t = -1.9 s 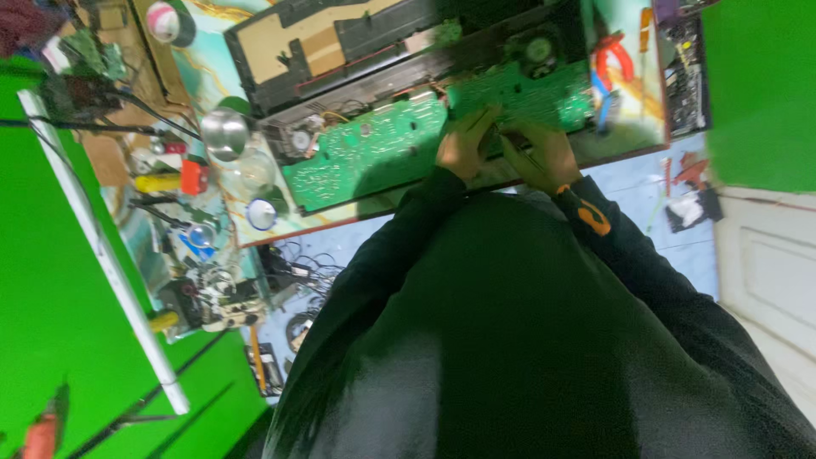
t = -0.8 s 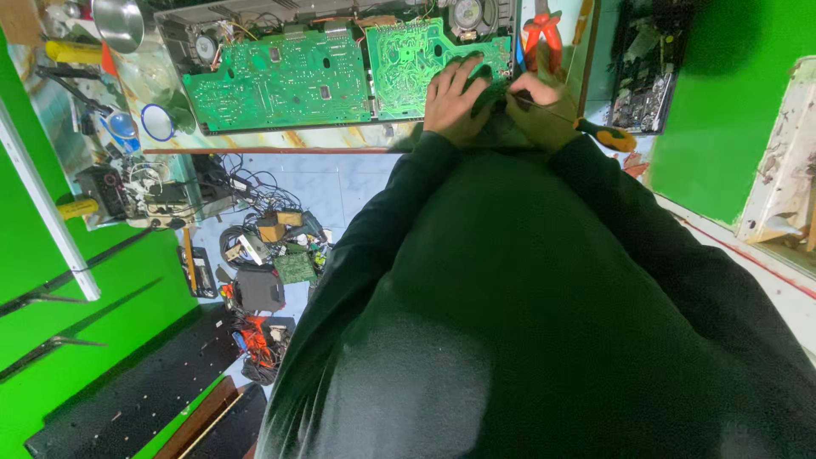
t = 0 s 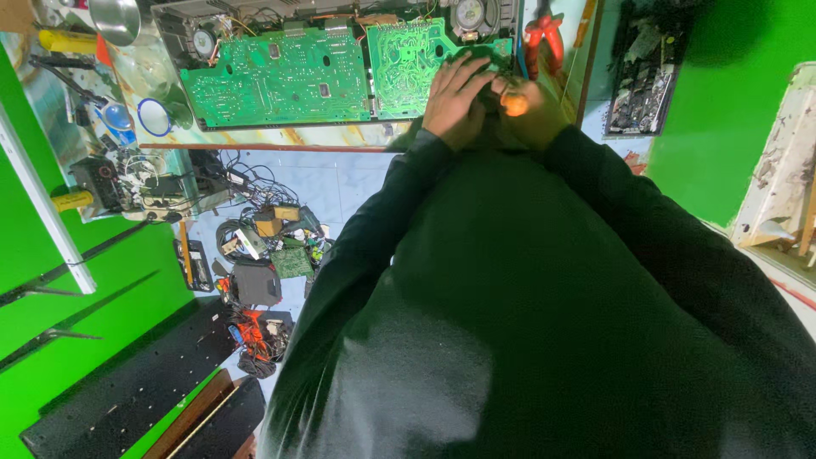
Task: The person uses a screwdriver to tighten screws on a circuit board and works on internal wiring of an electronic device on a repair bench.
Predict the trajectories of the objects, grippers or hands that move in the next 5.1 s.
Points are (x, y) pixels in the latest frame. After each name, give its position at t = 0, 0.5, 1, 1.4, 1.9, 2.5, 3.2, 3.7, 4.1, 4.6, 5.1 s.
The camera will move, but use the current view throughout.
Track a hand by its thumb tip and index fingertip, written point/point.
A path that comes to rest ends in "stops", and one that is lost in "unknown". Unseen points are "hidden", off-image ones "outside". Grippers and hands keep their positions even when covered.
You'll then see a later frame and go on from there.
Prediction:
orange and black screwdriver: (513, 102) (519, 127) (530, 132) (530, 132) (507, 106) (495, 108) (499, 114) (496, 120) (496, 119) (497, 121) (500, 130)
left hand: (475, 103)/(492, 73) (517, 134)/(530, 91) (521, 141)/(530, 111) (521, 137)/(528, 112) (510, 115)/(514, 97) (493, 122)/(499, 93) (498, 125)/(500, 100) (501, 128)/(500, 103) (498, 128)/(500, 100) (499, 128)/(500, 108) (495, 135)/(501, 114)
right hand: (499, 98)/(499, 89) (501, 84)/(501, 72) (500, 85)/(500, 69) (495, 103)/(490, 85) (548, 96)/(545, 67) (487, 124)/(497, 90) (496, 121)/(493, 97) (498, 126)/(498, 107) (497, 130)/(498, 101) (501, 127)/(500, 104) (486, 136)/(492, 117)

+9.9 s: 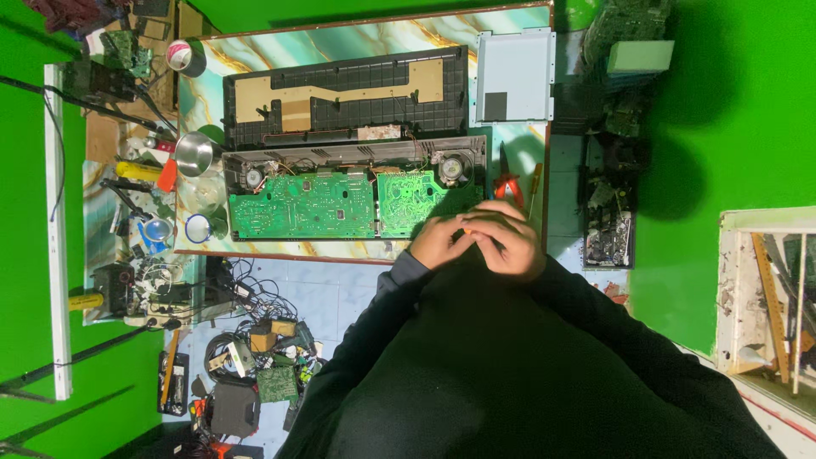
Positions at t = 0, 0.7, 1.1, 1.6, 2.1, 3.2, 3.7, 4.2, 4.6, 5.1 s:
left hand: (475, 236)/(474, 224) (477, 236)/(476, 225) (477, 237)/(475, 229) (475, 236)/(475, 217) (476, 234)/(474, 216) (474, 233)/(476, 216) (478, 235)/(479, 218) (478, 233)/(481, 215) (476, 232)/(476, 211) (469, 239)/(467, 208)

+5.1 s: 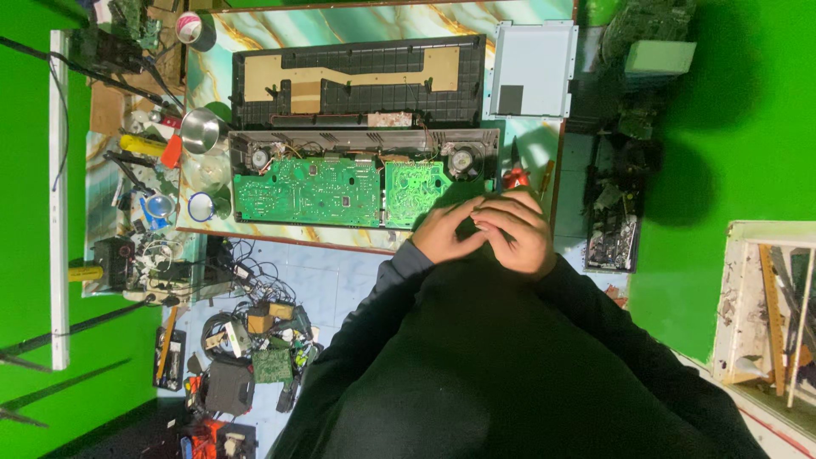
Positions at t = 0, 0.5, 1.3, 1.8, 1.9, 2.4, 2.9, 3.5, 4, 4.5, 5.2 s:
orange and black screwdriver: (483, 222) (489, 219) (486, 224) (478, 215) (476, 209) (453, 213) (457, 211) (453, 201) (446, 191) (491, 170) (483, 164)
left hand: (480, 234)/(479, 202) (489, 233)/(492, 218) (488, 232)/(489, 212) (485, 218)/(485, 210) (486, 214)/(489, 207) (485, 213)/(480, 209) (484, 211)/(481, 210) (483, 205)/(473, 207) (471, 204)/(460, 210) (470, 205)/(469, 207) (468, 202)/(468, 213)
right hand: (480, 224)/(477, 213) (482, 225)/(482, 202) (480, 226)/(477, 203) (489, 215)/(476, 188) (500, 203)/(489, 177) (486, 219)/(489, 206) (485, 213)/(494, 211) (490, 209)/(494, 205) (490, 209)/(497, 208) (491, 213)/(494, 209) (491, 217)/(494, 209)

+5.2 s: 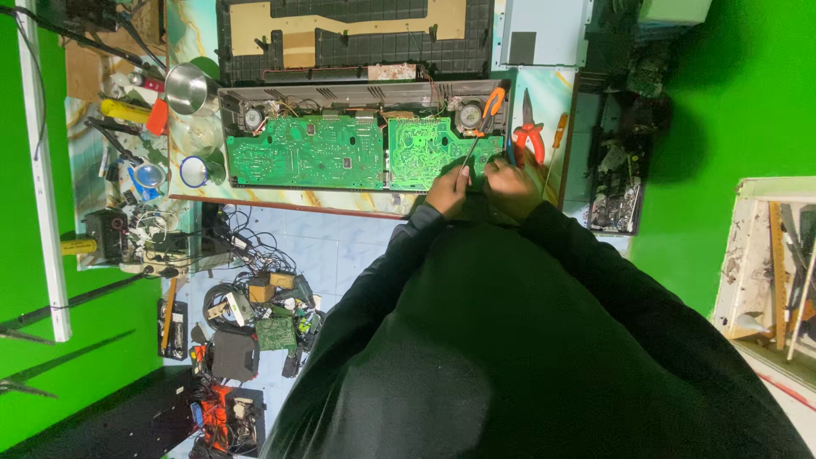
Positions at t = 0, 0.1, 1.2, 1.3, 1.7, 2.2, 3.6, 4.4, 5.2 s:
orange and black screwdriver: (482, 129) (483, 128) (375, 169) (340, 189) (219, 252) (161, 268) (159, 146) (161, 154) (165, 155)
left hand: (466, 169)/(466, 181) (467, 169)/(466, 182) (383, 219)/(391, 216) (349, 235)/(360, 231) (252, 286)/(255, 277) (200, 290)/(209, 279) (156, 191)/(174, 198) (147, 190)/(164, 199) (141, 187)/(156, 196)
right hand: (490, 184)/(492, 175) (491, 183)/(492, 177) (387, 220)/(387, 212) (360, 234)/(360, 226) (256, 276)/(258, 270) (202, 281)/(205, 278) (152, 201)/(148, 192) (163, 196)/(164, 187) (132, 197)/(139, 188)

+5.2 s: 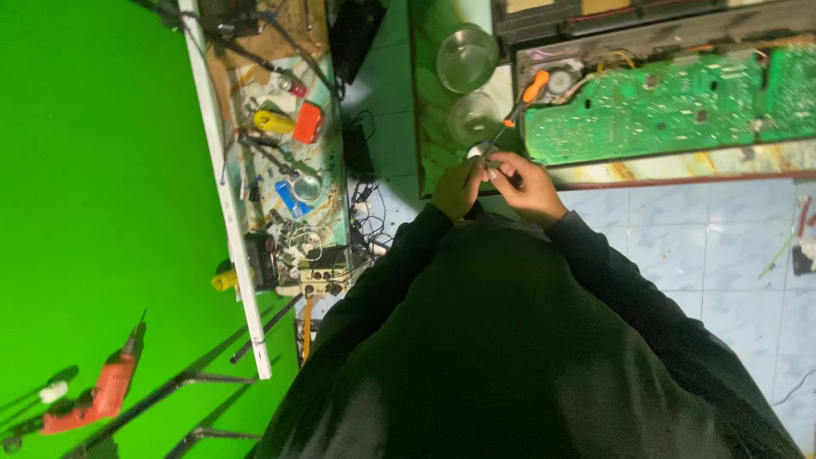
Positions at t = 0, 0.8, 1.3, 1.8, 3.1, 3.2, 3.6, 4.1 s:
orange and black screwdriver: (511, 120) (797, 212) outside outside outside outside outside outside
left hand: (479, 163)/(483, 174) (676, 196)/(696, 183) (798, 210)/outside outside outside outside outside outside
right hand: (494, 172)/(493, 162) (741, 204)/(739, 195) outside outside outside outside outside outside

